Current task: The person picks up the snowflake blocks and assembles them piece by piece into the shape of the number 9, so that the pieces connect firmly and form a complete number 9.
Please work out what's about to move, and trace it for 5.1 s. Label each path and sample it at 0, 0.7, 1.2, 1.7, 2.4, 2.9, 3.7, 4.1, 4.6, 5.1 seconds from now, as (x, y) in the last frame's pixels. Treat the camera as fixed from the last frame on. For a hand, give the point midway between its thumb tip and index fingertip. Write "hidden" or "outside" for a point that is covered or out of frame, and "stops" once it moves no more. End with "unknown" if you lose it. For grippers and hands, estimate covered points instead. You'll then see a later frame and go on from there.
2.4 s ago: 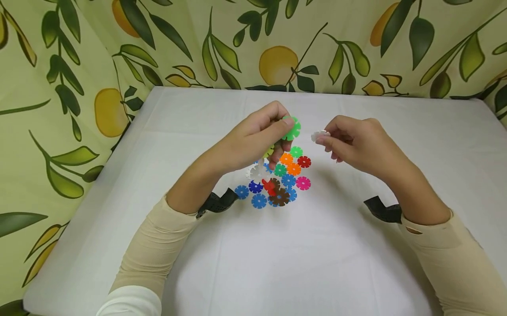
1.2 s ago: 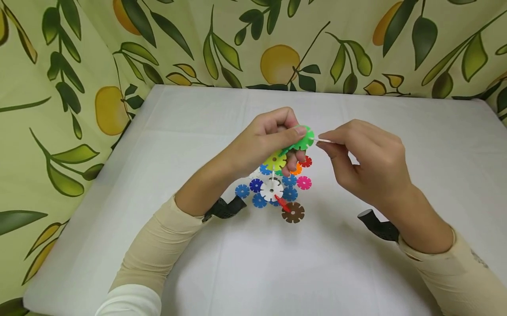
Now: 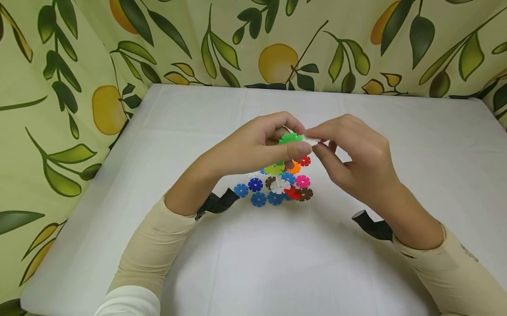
chain of interlocked snowflake blocks: (276, 168) (246, 125) (251, 134) (252, 138) (266, 146) (279, 152) (267, 149) (270, 144) (263, 174) (248, 160)
white snowflake block: (311, 140) (278, 123) (282, 135) (285, 138) (296, 146) (302, 151) (297, 149) (293, 141) hidden hidden
blue snowflake block: (275, 197) (274, 198) (287, 206) (295, 160) (315, 149) (317, 150) (318, 149) (312, 140) (294, 130) (277, 112)
left hand: (308, 147) (282, 129) (289, 143) (292, 147) (303, 155) (310, 160) (304, 158) (304, 148) (292, 139) (277, 119)
right hand: (316, 137) (277, 202) (288, 213) (296, 175) (316, 159) (328, 152) (320, 162) (319, 158) (311, 161) (302, 180)

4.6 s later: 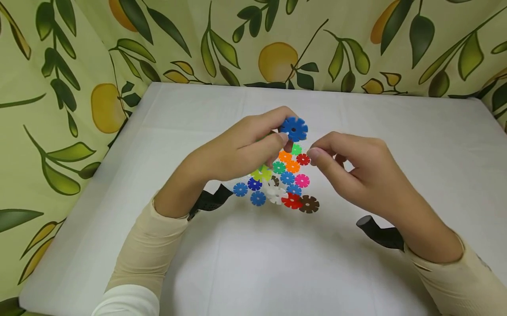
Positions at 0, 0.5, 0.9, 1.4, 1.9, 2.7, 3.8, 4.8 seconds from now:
chain of interlocked snowflake blocks: (263, 173) (248, 159) (246, 157) (250, 160) (249, 166) (251, 177) (259, 180) (273, 150)
blue snowflake block: (294, 129) (278, 111) (275, 111) (280, 115) (283, 119) (293, 136) (296, 135) (279, 142)
blue snowflake block: (294, 190) (294, 190) (294, 190) (299, 194) (305, 170) (310, 142) (311, 140) (302, 147)
left hand: (292, 138) (277, 118) (273, 117) (279, 120) (282, 121) (290, 137) (298, 139) (307, 155)
right hand: (311, 160) (302, 179) (296, 197) (297, 199) (305, 180) (310, 150) (315, 143) (309, 178)

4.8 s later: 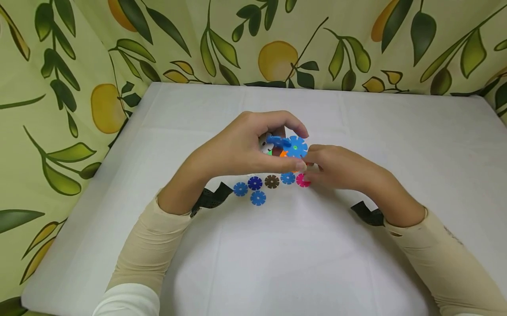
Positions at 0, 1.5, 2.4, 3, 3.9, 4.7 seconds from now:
chain of interlocked snowflake blocks: (271, 149) (265, 138) (271, 144) (280, 150) (268, 142) (252, 139)
blue snowflake block: (277, 141) (275, 132) (278, 140) (284, 147) (270, 138) (248, 111)
blue snowflake block: (295, 147) (294, 135) (295, 142) (298, 149) (287, 140) hidden
pink snowflake block: (303, 180) (317, 138) (318, 143) (319, 145) (306, 141) (258, 76)
left hand: (306, 154) (305, 142) (308, 152) (309, 163) (303, 151) (265, 81)
right hand: (309, 178) (316, 146) (318, 150) (320, 152) (306, 152) (306, 126)

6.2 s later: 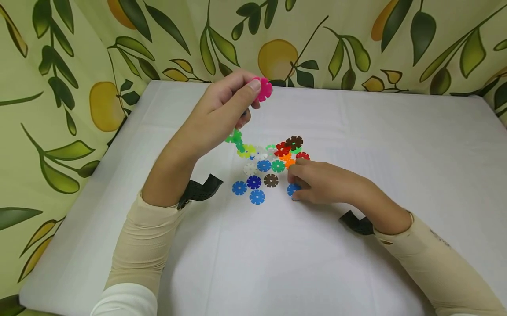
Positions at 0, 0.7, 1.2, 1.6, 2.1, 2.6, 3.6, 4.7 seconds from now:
chain of interlocked snowflake blocks: (237, 140) (243, 160) (251, 174) (256, 178) (264, 180) (270, 180) (276, 183) (260, 134)
blue snowflake block: hidden (258, 130) hidden hidden hidden hidden (277, 145) (258, 133)
blue snowflake block: hidden hidden (265, 133) (267, 136) (270, 140) (270, 143) (286, 139) hidden
pink snowflake block: (261, 89) (278, 108) (297, 130) (302, 132) (305, 134) (309, 135) (314, 137) (275, 128)
blue snowflake block: (293, 190) (314, 133) (318, 139) (316, 138) (316, 142) (321, 142) (320, 146) (290, 135)
left hand: (263, 91) (279, 108) (295, 130) (299, 132) (303, 133) (306, 134) (311, 137) (298, 142)
right hand: (296, 195) (317, 146) (324, 144) (323, 141) (327, 141) (332, 140) (332, 142) (306, 165)

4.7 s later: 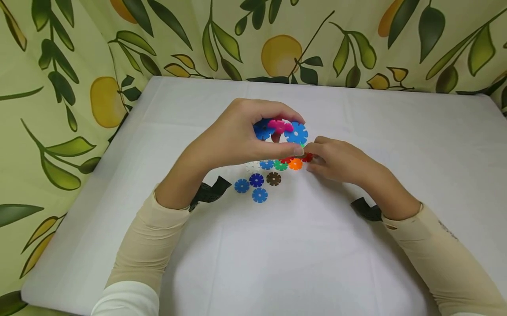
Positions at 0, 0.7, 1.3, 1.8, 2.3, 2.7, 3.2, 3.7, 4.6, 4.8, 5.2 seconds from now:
chain of interlocked snowflake blocks: (265, 132) (261, 138) (259, 160) (261, 168) (264, 167) (275, 147) (274, 150) (237, 159) (252, 172) (262, 170) (255, 173)
blue snowflake block: (263, 131) (258, 137) (256, 134) (267, 142) (268, 141) hidden hidden hidden (246, 148) (245, 146) (240, 149)
pink snowflake block: (280, 126) (273, 132) (271, 130) (281, 138) (283, 139) (286, 147) (284, 149) (256, 115) (250, 110) (242, 108) (244, 107)
blue snowflake block: (296, 133) (292, 139) (290, 134) (300, 144) (302, 143) (303, 151) (302, 153) (273, 121) hidden hidden hidden
red snowflake block: (307, 157) (308, 160) (323, 156) (323, 146) (325, 149) (321, 152) (314, 153) (293, 124) (286, 102) (275, 92) (275, 96)
orange snowflake block: (295, 163) hidden hidden hidden hidden hidden hidden hidden (300, 169) (303, 165) (311, 153)
left hand: (304, 140) (299, 146) (296, 142) (307, 152) (309, 153) (310, 161) (307, 163) (283, 129) (280, 108) (274, 101) (275, 102)
right hand: (309, 163) (314, 168) (325, 152) (328, 158) (326, 158) (329, 156) (329, 155) (312, 142) (303, 178) (310, 181) (321, 164)

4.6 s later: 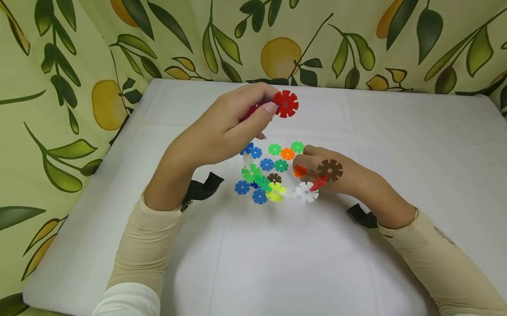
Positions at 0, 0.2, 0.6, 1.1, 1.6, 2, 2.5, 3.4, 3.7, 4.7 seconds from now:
chain of interlocked snowflake blocks: (252, 173) (262, 171) (254, 173) (269, 191) (284, 196) (281, 190) (289, 193) (274, 196) (297, 191) (266, 192)
white snowflake block: hidden hidden hidden (263, 182) (278, 188) (279, 184) (285, 188) (269, 188) (291, 187) (255, 188)
blue snowflake block: (246, 149) (245, 147) (240, 150) (256, 167) (271, 178) (275, 180) (281, 182) (263, 177) (280, 179) (244, 177)
pink snowflake block: (250, 111) (242, 110) (243, 109) (257, 121) (271, 133) (282, 143) (283, 147) hidden hidden hidden
red snowflake block: (285, 104) (275, 94) (275, 98) (294, 119) (309, 130) (316, 134) (316, 136) (305, 132) (295, 135) (257, 134)
orange snowflake block: (300, 170) (303, 166) (311, 154) (325, 133) (325, 136) (324, 139) (323, 142) (315, 140) (312, 135) (276, 139)
left hand: (279, 109) (273, 103) (274, 103) (292, 121) (309, 131) (314, 137) (316, 139) (305, 126) (322, 135) (284, 146)
right hand: (303, 179) (309, 182) (320, 164) (327, 141) (336, 140) (346, 145) (343, 144) (331, 140) (327, 133) (304, 161)

